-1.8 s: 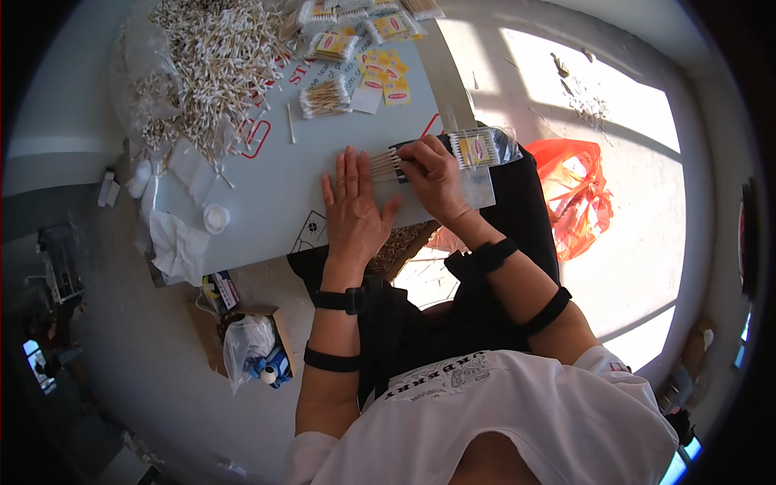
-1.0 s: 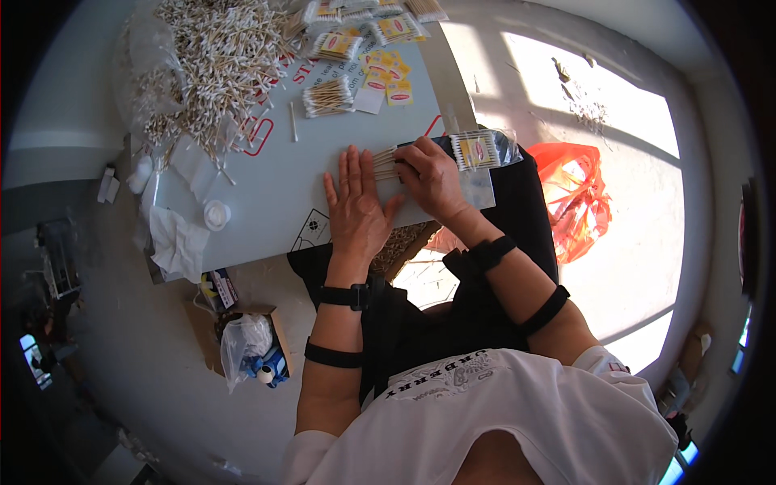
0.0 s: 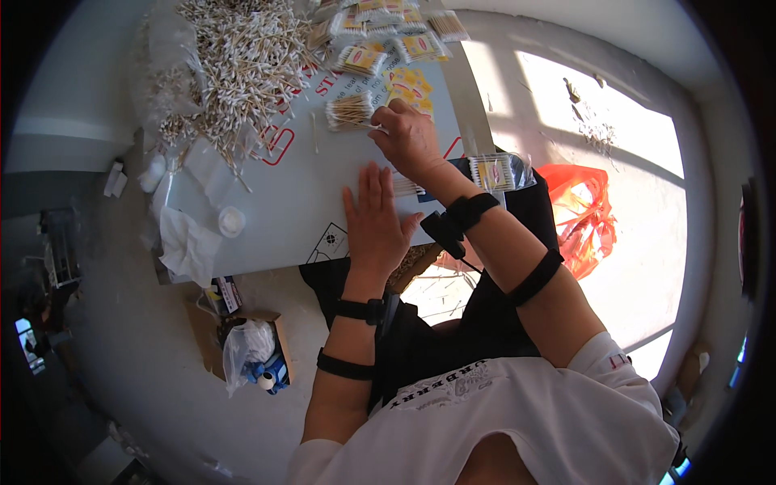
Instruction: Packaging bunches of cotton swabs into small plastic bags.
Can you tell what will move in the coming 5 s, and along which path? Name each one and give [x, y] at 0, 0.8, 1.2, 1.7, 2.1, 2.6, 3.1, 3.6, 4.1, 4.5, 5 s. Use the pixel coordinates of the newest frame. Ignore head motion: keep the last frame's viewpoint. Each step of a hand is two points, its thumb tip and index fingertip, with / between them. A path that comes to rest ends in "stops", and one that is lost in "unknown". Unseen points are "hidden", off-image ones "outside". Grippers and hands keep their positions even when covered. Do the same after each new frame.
right hand: [374, 132]/[377, 124] [374, 135]/[376, 128] [367, 126]/[370, 125] [390, 158]/[393, 157] [373, 141]/[374, 139] [375, 133]/[375, 134] [389, 158]/[395, 156] [360, 107]/[362, 103] [406, 161]/[404, 156] [426, 161]/[419, 137] [416, 164]/[415, 161]

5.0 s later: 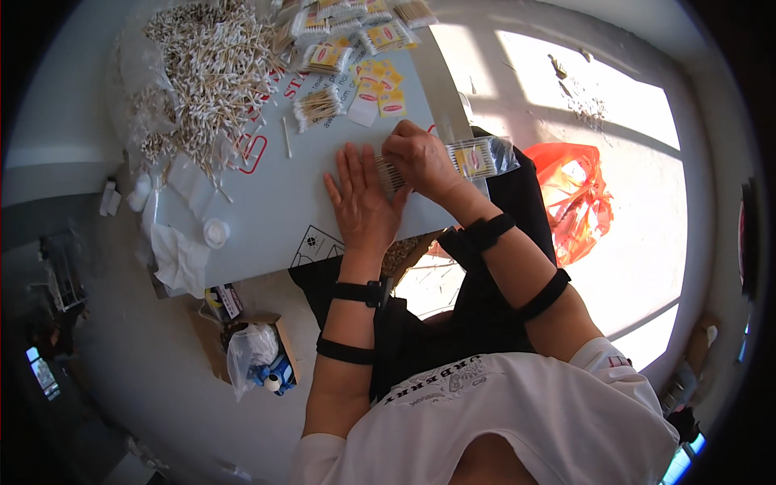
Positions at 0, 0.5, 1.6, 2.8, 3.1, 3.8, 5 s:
right hand: [391, 158]/[389, 155] [402, 151]/[392, 142] [398, 145]/[401, 145] [398, 155]/[406, 149] [399, 154]/[406, 151] [403, 155]/[402, 152] [408, 183]/[397, 150]

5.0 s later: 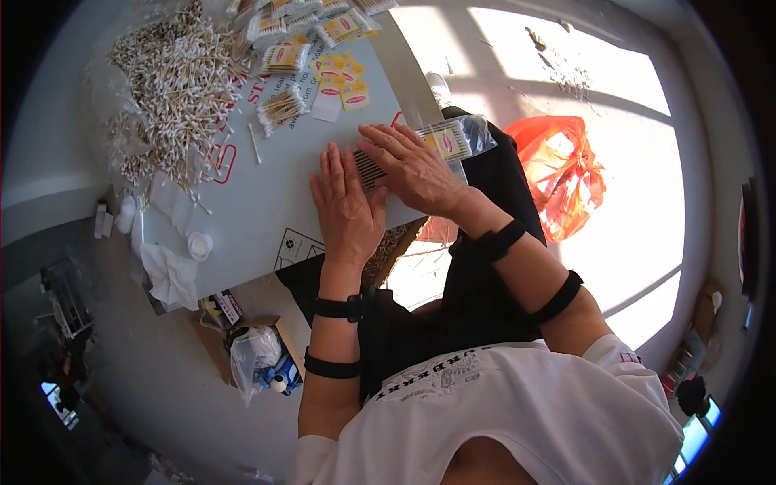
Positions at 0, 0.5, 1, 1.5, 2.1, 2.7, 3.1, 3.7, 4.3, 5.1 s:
row of cotton swabs: [369, 167] [370, 177] [377, 162] [377, 161] [372, 165] [375, 161] [385, 158] [394, 155] [403, 153] [416, 149]
clear swab bag with yellow label: [453, 139] [453, 139] [453, 139] [453, 139] [453, 139] [440, 149] [441, 143] stops
left hand: [378, 182]/[343, 148] [387, 198]/[351, 155] [391, 196]/[353, 154] [393, 193]/[355, 152] [397, 191]/[358, 149] [392, 194]/[353, 154] [399, 191]/[364, 150] unknown
right hand: [381, 174]/[365, 142] [383, 189]/[363, 159] [396, 167]/[390, 162] [377, 168]/[366, 140] [374, 180]/[361, 148] [440, 120]/[447, 95] [455, 99]/[456, 106] [439, 101]/[449, 120] stops

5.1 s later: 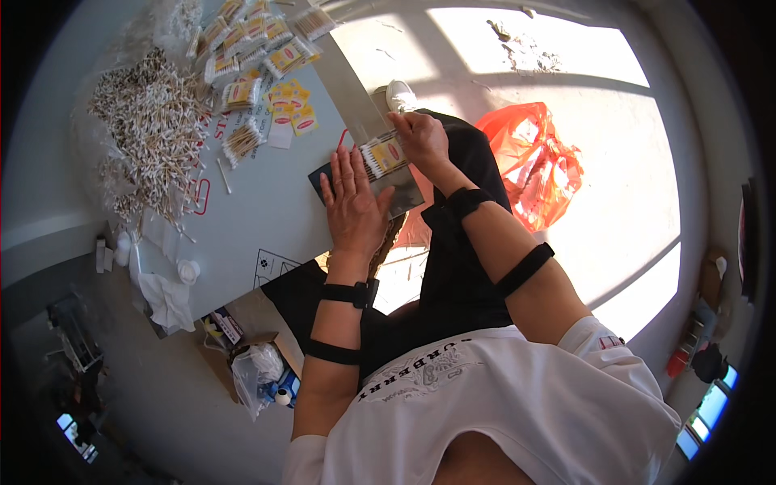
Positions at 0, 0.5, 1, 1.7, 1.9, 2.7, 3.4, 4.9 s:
row of cotton swabs: [371, 161] [357, 169] [357, 169] [357, 168] [357, 169] [365, 164] [370, 161] [378, 158]
left hand: [388, 188]/[353, 149] [332, 164]/[310, 142] [326, 163]/[312, 141] [330, 162]/[315, 140] [330, 162]/[316, 140] [342, 160]/[326, 137] [346, 157]/[330, 133] [348, 155]/[329, 136]
right hand: [388, 113]/[401, 132] [409, 111]/[404, 135] [401, 118]/[398, 139] stops

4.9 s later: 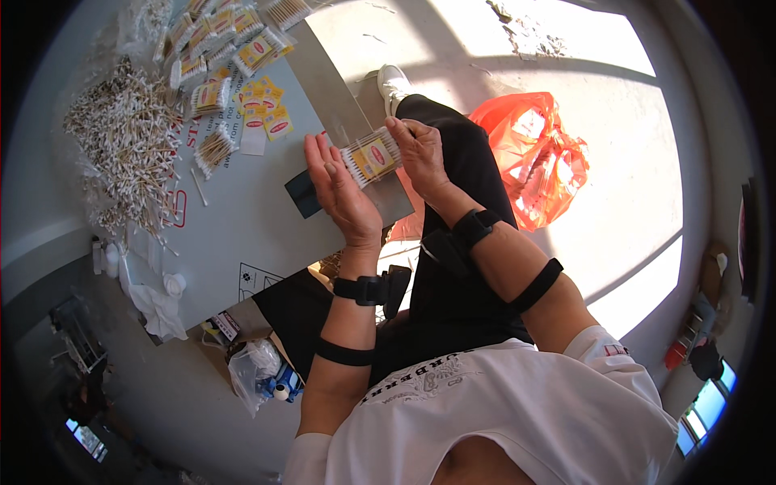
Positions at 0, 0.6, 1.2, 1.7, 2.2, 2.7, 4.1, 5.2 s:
clear swab bag with yellow label: [375, 155] [375, 155] [376, 154] [378, 153] [388, 150] stops
small bunch of cotton swabs: hidden hidden hidden hidden hidden [229, 154] [287, 195] [285, 195]
left hand: [326, 162]/[308, 137] [330, 160]/[314, 135] [328, 157]/[315, 133] [333, 158]/[315, 133] [338, 153]/[312, 132] [241, 168]/[227, 154] [303, 209]/[256, 182] unknown
right hand: [386, 117]/[385, 141] [388, 115]/[384, 140] [391, 119]/[383, 141] [396, 117]/[386, 143] [406, 114]/[400, 130] [286, 157]/[287, 149] [295, 176]/[284, 164] [299, 201]/[296, 194]

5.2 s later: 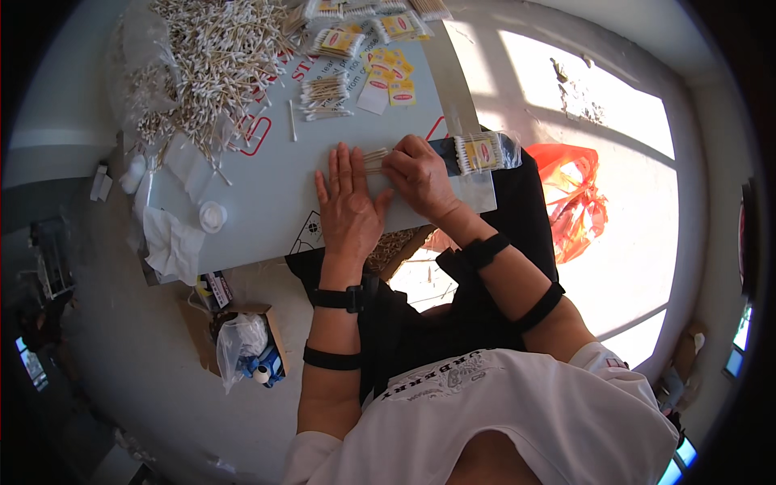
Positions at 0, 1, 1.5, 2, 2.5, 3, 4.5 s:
small bunch of cotton swabs: [377, 161] [381, 164] [377, 161] [378, 161] [367, 157] [374, 166] [385, 177]
right hand: [388, 172]/[390, 164] [345, 124]/[351, 118] [358, 131]/[360, 126] [387, 149]/[380, 132] [376, 148]/[377, 141] [402, 165]/[400, 140] [395, 159]/[395, 155]

